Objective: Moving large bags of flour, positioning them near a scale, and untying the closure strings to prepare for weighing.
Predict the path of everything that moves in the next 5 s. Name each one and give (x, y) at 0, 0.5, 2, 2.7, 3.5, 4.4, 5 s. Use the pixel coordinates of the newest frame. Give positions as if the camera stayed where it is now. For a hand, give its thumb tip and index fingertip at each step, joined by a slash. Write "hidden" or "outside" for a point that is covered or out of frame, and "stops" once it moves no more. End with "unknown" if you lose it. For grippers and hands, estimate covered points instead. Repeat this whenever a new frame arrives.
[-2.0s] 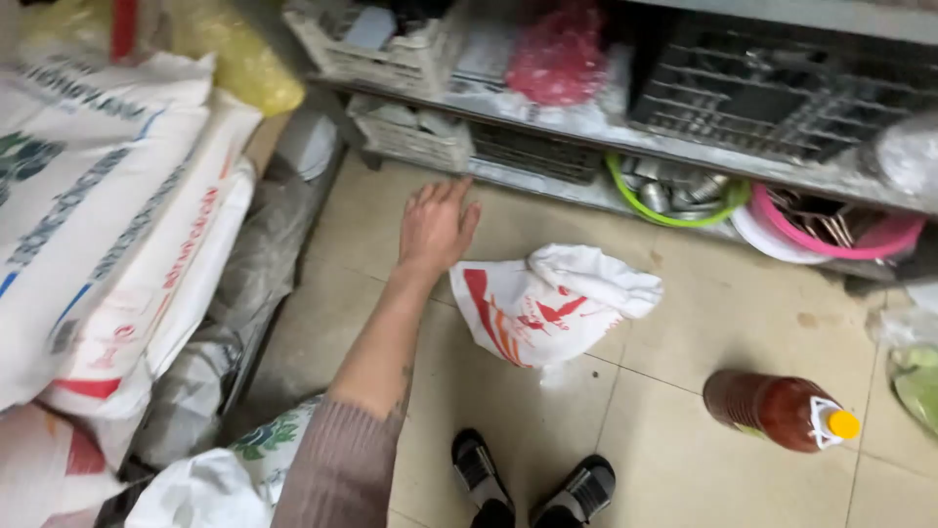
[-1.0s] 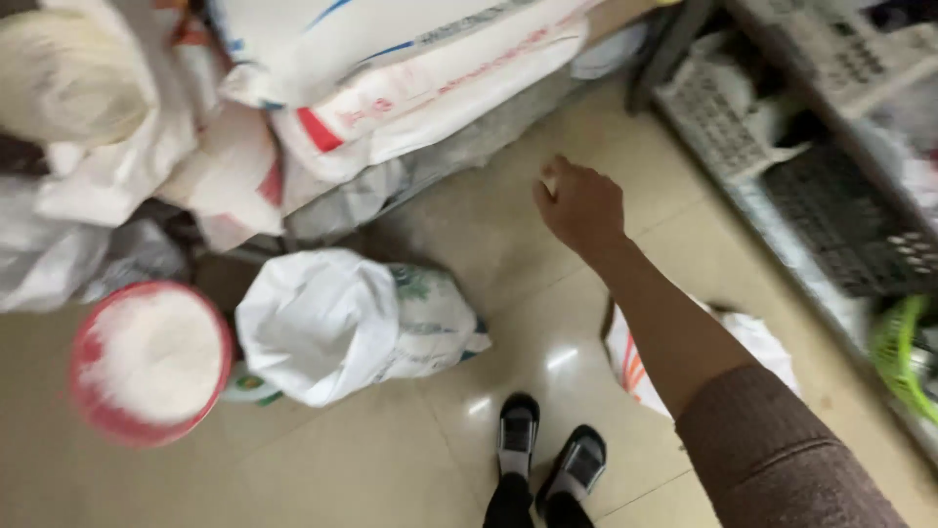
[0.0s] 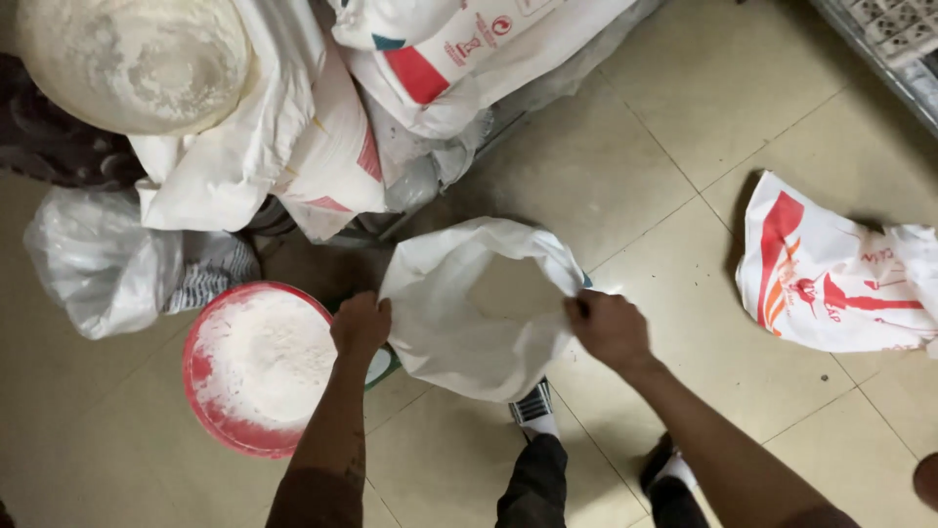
open, partly empty white flour sack: (481, 308) (618, 358) (916, 493) stops
left hand: (386, 301)/(378, 312) (517, 329)/(499, 366) outside/(915, 362) (633, 63)/(616, 82) outside outside outside
right hand: (567, 304)/(579, 317) (743, 382)/(741, 409) outside outside outside outside outside

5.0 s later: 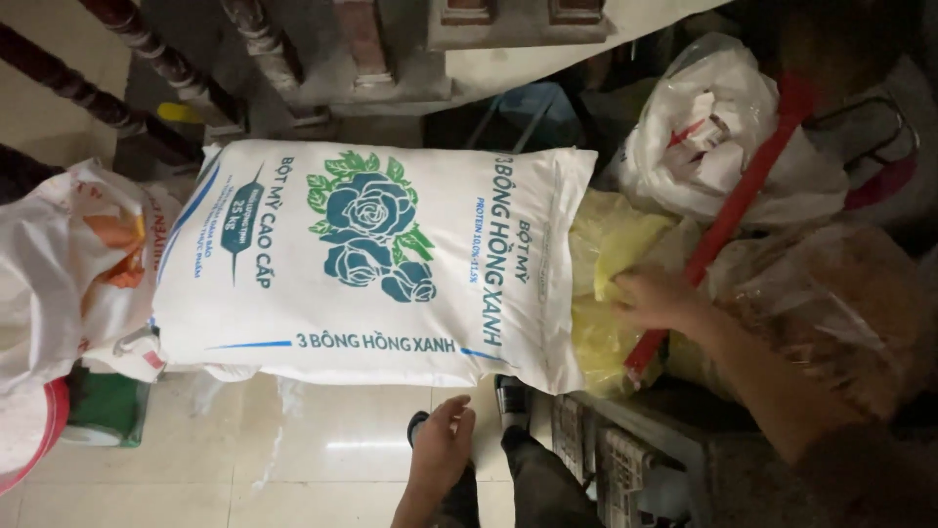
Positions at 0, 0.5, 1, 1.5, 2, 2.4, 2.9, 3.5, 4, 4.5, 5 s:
flour sack with green rose print: (374, 261) (373, 260) (378, 269) (394, 259) (384, 324) (282, 466) (233, 450) outside outside outside outside
left hand: (469, 408)/(469, 396) (494, 393)/(505, 404) (492, 367)/(511, 378) (482, 350)/(503, 360) (402, 491)/(439, 511) outside outside outside outside outside outside
right hand: (609, 303)/(616, 282) (585, 128)/(585, 124) (543, 140)/(558, 155) (535, 165)/(564, 175) (528, 295)/(579, 304) (410, 377)/(473, 347) (396, 277)/(369, 251) outside (167, 519)/(191, 522) (118, 506)/(146, 510) outside/(50, 443)

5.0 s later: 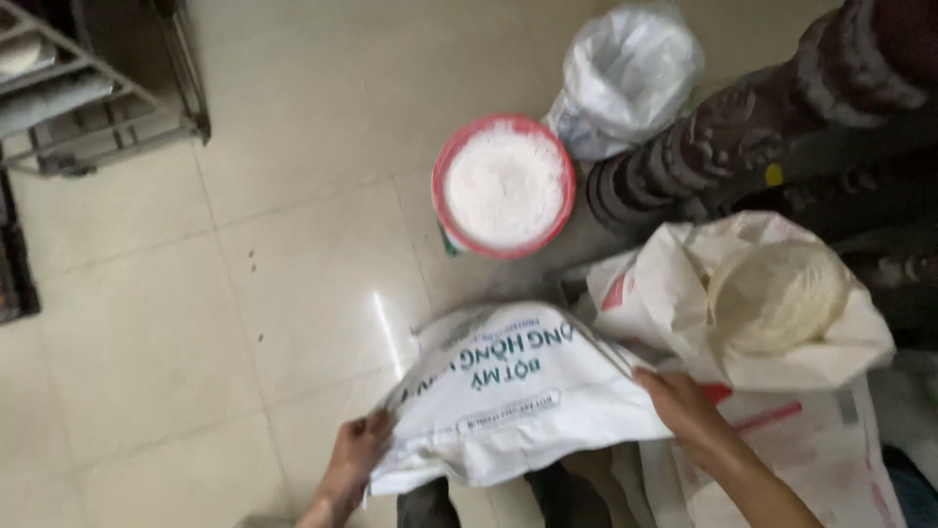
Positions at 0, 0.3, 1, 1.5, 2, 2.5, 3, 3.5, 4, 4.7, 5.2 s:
flour sack with green rose print: (506, 393) (527, 365) (518, 373) (522, 372) (518, 356) (508, 341) (486, 320) stops
flour sack with red print: (791, 462) (791, 462) (791, 462) (791, 462) (791, 462) (791, 462) (791, 462) (791, 462) (791, 462) (735, 459) (694, 443)
left hand: (389, 415)/(401, 435) (431, 381)/(438, 399) (434, 368)/(436, 395) (421, 392)/(421, 423) (430, 369)/(418, 403) (396, 397)/(396, 411) (464, 460)/(453, 471) (582, 509)/(573, 511) outside outside outside
right hand: (635, 375)/(637, 395) (634, 360)/(641, 370) (631, 346)/(639, 360) (659, 373)/(658, 386) (655, 349)/(651, 369) (664, 335)/(661, 346) outside outside outside outside outside

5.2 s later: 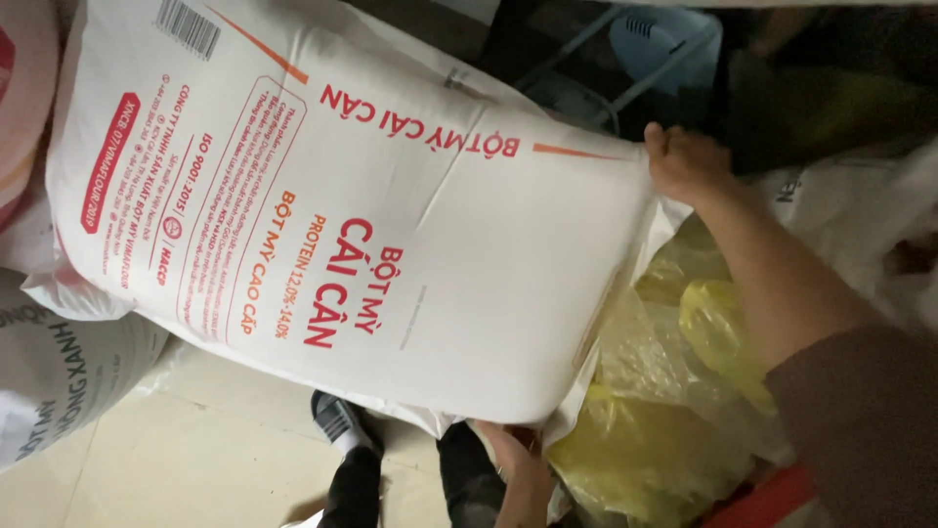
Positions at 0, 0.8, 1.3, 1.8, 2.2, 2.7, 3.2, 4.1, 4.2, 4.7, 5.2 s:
flour sack with red print: (359, 227) (354, 260) (355, 289) (328, 250) (163, 491) outside outside (196, 508) (202, 510) (201, 493) (138, 491)
right hand: (651, 128)/(660, 150) (613, 223)/(637, 247) (563, 344)/(591, 364) (622, 228)/(621, 256) unknown

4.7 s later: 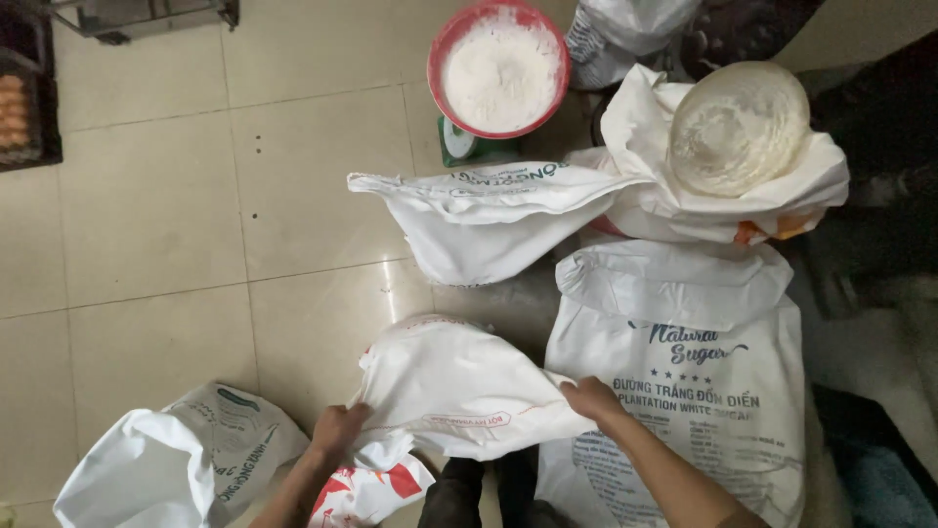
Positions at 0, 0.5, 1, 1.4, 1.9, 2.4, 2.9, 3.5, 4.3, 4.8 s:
flour sack with green rose print: (491, 217) (491, 217) (491, 217) (491, 217) (491, 217) (491, 217) (491, 217) (491, 217) (485, 221) (467, 210)
flour sack with red print: (462, 389) (492, 372) (525, 343) stops
left hand: (368, 404)/(361, 427) (373, 396)/(368, 418) (429, 352)/(424, 367) (418, 365)/(407, 398) (395, 365)/(398, 383) (332, 293)/(337, 268) (311, 201)/(320, 200) (404, 142)/(414, 140) (504, 119)/(508, 129) (579, 164)/(591, 174)
right hand: (563, 380)/(573, 396) (606, 355)/(619, 373) (627, 311)/(642, 334) (637, 315)/(642, 332) (667, 299)/(661, 317) (680, 310)/(670, 311) (574, 324)/(578, 324) (570, 279)/(572, 284) (592, 234)/(586, 244) (543, 206)/(533, 209)

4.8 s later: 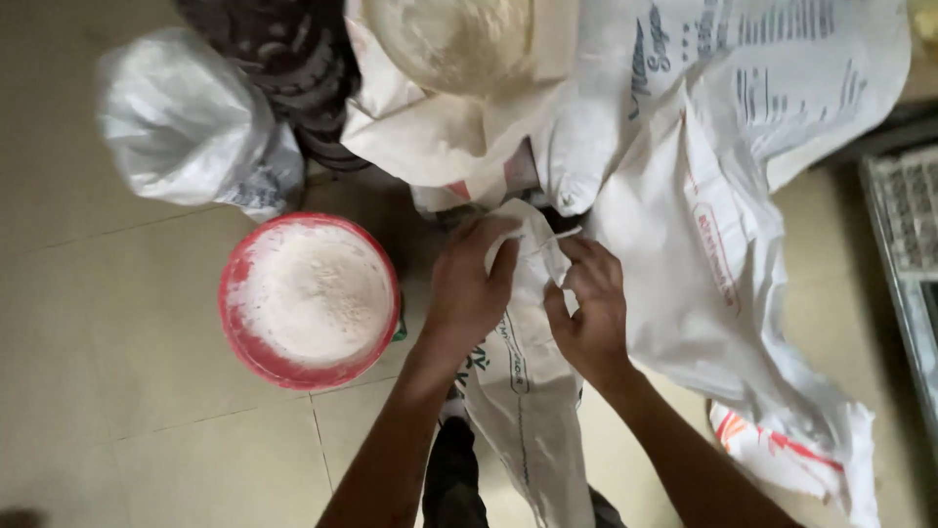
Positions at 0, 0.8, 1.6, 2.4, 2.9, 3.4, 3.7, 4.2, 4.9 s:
left hand: (510, 237)/(518, 217) (525, 215)/(530, 216) (508, 202)/(513, 196) (515, 208)/(519, 201) (508, 211)/(509, 205) (520, 220)/(522, 216) (522, 217)/(524, 215) (524, 215)/(529, 212) (538, 220)/(542, 207)
right hand: (552, 274)/(563, 290) (547, 235)/(571, 200) (529, 209)/(531, 212) (539, 212)/(536, 218) (540, 217)/(548, 233) (543, 220)/(545, 230) (538, 221)/(546, 230) (551, 223)/(544, 219) (562, 217)/(558, 219)

